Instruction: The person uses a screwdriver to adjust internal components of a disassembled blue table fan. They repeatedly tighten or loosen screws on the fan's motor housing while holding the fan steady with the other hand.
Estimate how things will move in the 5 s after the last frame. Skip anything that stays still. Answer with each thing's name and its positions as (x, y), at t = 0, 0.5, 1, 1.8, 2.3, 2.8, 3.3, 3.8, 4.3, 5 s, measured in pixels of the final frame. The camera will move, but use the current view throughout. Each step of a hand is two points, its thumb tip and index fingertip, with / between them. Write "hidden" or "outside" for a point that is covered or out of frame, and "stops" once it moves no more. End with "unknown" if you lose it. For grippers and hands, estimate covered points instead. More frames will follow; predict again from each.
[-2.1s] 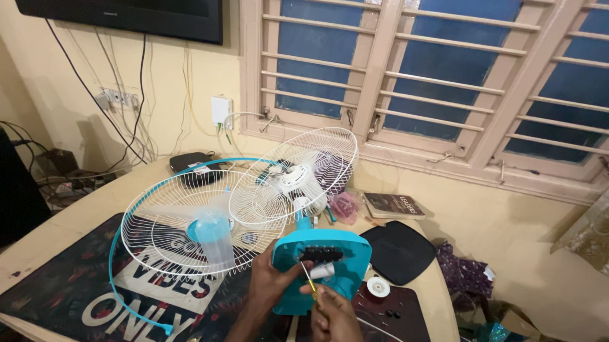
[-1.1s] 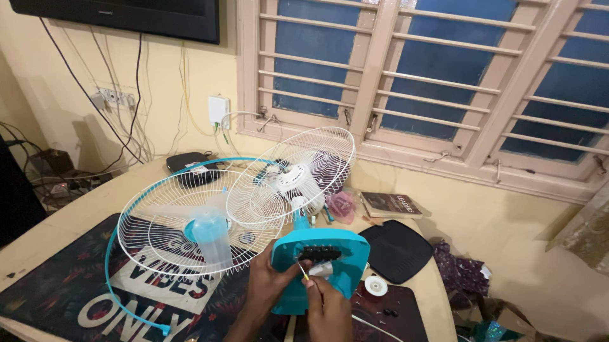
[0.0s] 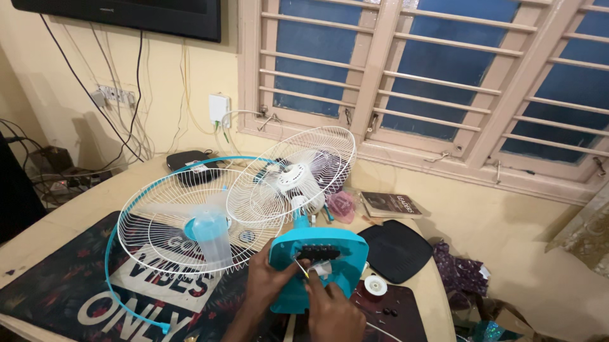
yellow-handled screwdriver: (307, 276) (306, 283) (302, 283) (301, 281) (303, 278) (305, 279) (306, 284) (303, 287) stops
right hand: (309, 292)/(312, 267) (314, 286)/(298, 287) (311, 286)/(295, 290) (307, 284)/(293, 289) (302, 292)/(305, 272) (306, 290)/(308, 274) (315, 295)/(296, 291) stops

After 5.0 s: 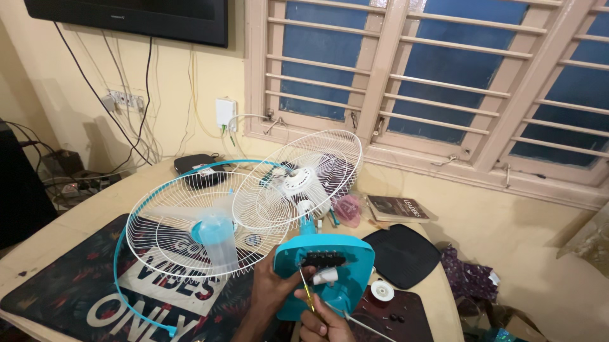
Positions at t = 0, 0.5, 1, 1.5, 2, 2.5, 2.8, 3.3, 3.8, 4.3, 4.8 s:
right hand: (318, 299)/(298, 295) (319, 298)/(298, 293) (310, 299)/(295, 290) (309, 298)/(310, 276) (312, 303)/(313, 274) (320, 299)/(308, 287) (320, 296)/(302, 288) (318, 295)/(300, 288) (316, 296)/(299, 288) (314, 294)/(300, 288) (312, 288)/(306, 284)

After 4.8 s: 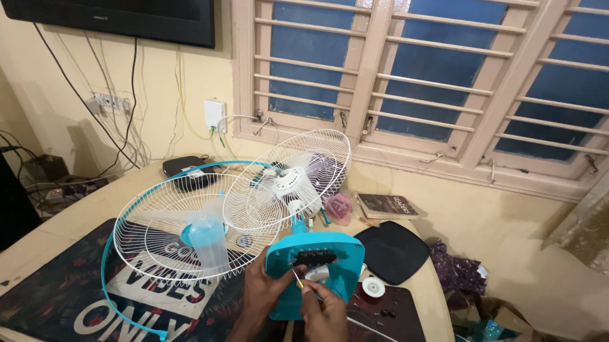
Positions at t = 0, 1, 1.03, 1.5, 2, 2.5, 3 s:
right hand: (302, 288)/(297, 284) (304, 299)/(306, 293) (305, 298)/(305, 292) (309, 295)/(294, 291) (310, 294)/(293, 290) (306, 287)/(297, 287) (300, 297)/(303, 275)

